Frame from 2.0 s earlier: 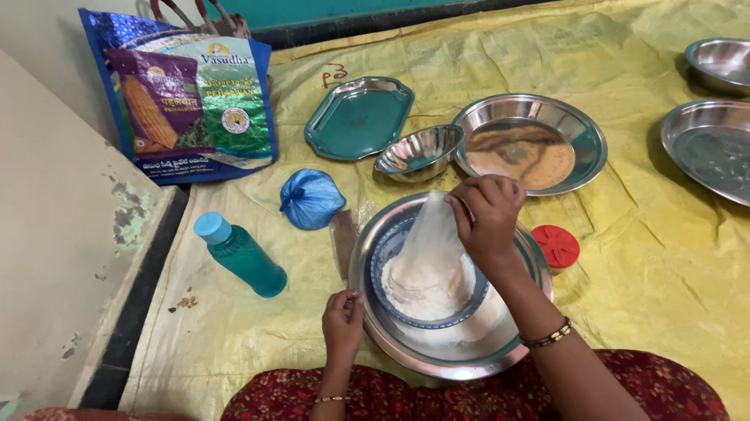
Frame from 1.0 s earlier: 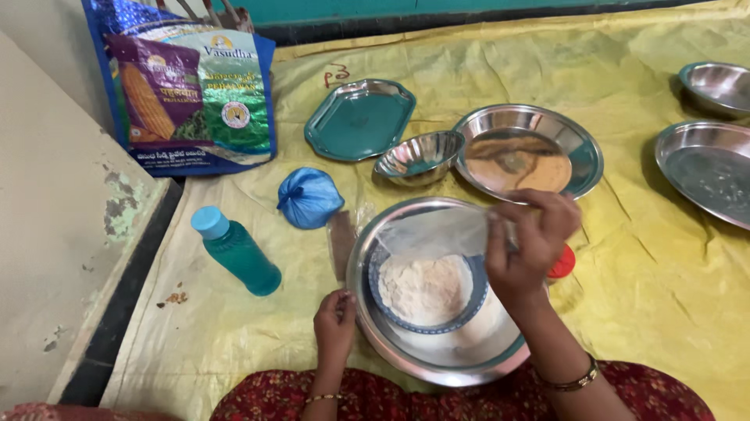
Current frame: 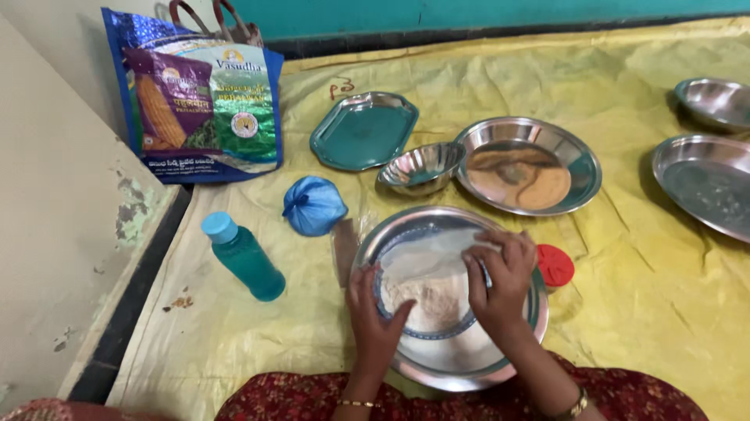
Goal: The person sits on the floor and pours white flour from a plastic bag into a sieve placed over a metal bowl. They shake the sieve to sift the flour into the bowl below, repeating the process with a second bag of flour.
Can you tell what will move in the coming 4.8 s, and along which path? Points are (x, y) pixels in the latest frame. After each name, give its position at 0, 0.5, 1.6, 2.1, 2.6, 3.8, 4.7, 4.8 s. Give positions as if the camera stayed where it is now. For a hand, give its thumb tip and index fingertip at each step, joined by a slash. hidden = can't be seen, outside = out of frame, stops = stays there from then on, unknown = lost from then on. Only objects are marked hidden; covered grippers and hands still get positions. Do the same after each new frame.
clear plastic flour bag: (429, 255) (428, 261) (413, 237) (334, 246) outside hidden hidden hidden
left hand: (417, 294)/(377, 256) (407, 282)/(400, 262) (386, 256)/(387, 230) (308, 266)/(306, 231) outside (331, 287)/(328, 278) (362, 299)/(355, 303) (357, 301)/(353, 303)
right hand: (463, 251)/(463, 248) (471, 253)/(473, 252) (476, 261)/(477, 256) (477, 274)/(496, 256) (472, 280)/(491, 263) (480, 268)/(488, 261) (485, 264)/(487, 253) (493, 265)/(495, 252)

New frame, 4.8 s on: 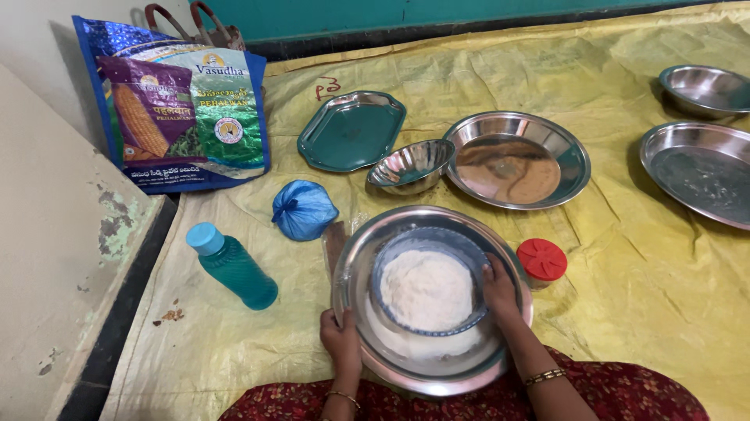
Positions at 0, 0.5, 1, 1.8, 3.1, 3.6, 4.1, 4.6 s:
blue round sieve: (430, 282) (422, 288) (427, 277) (427, 271) (416, 282) (387, 260) (389, 262) (377, 264)
left hand: (349, 309)/(345, 311) (343, 311)/(339, 311) (344, 310)/(339, 312) (344, 308)/(338, 310) (370, 308)/(361, 287) (346, 299)/(333, 279) (347, 301)/(336, 283) (341, 304)/(322, 284)
right hand: (483, 265)/(485, 253) (475, 269)/(476, 254) (478, 264)/(484, 249) (480, 265)/(487, 251) (471, 263)/(475, 251) (406, 342)/(405, 338) (405, 343)/(401, 343) (469, 282)/(469, 278)

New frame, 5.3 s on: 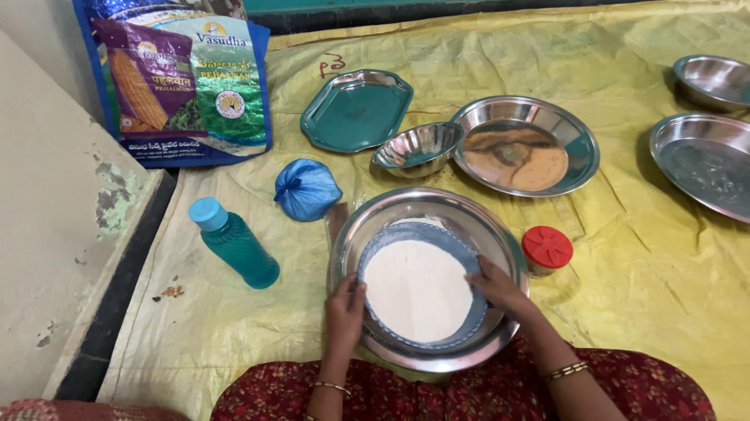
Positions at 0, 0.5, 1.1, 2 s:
blue round sieve: (422, 285) (416, 254) (413, 266) (430, 252)
left hand: (365, 286)/(364, 275) (340, 286)/(335, 274) (341, 289)/(342, 279) (343, 292)/(344, 282)
right hand: (468, 275)/(472, 262) (465, 268)/(469, 248) (469, 269)/(474, 250) (473, 264)/(481, 244)

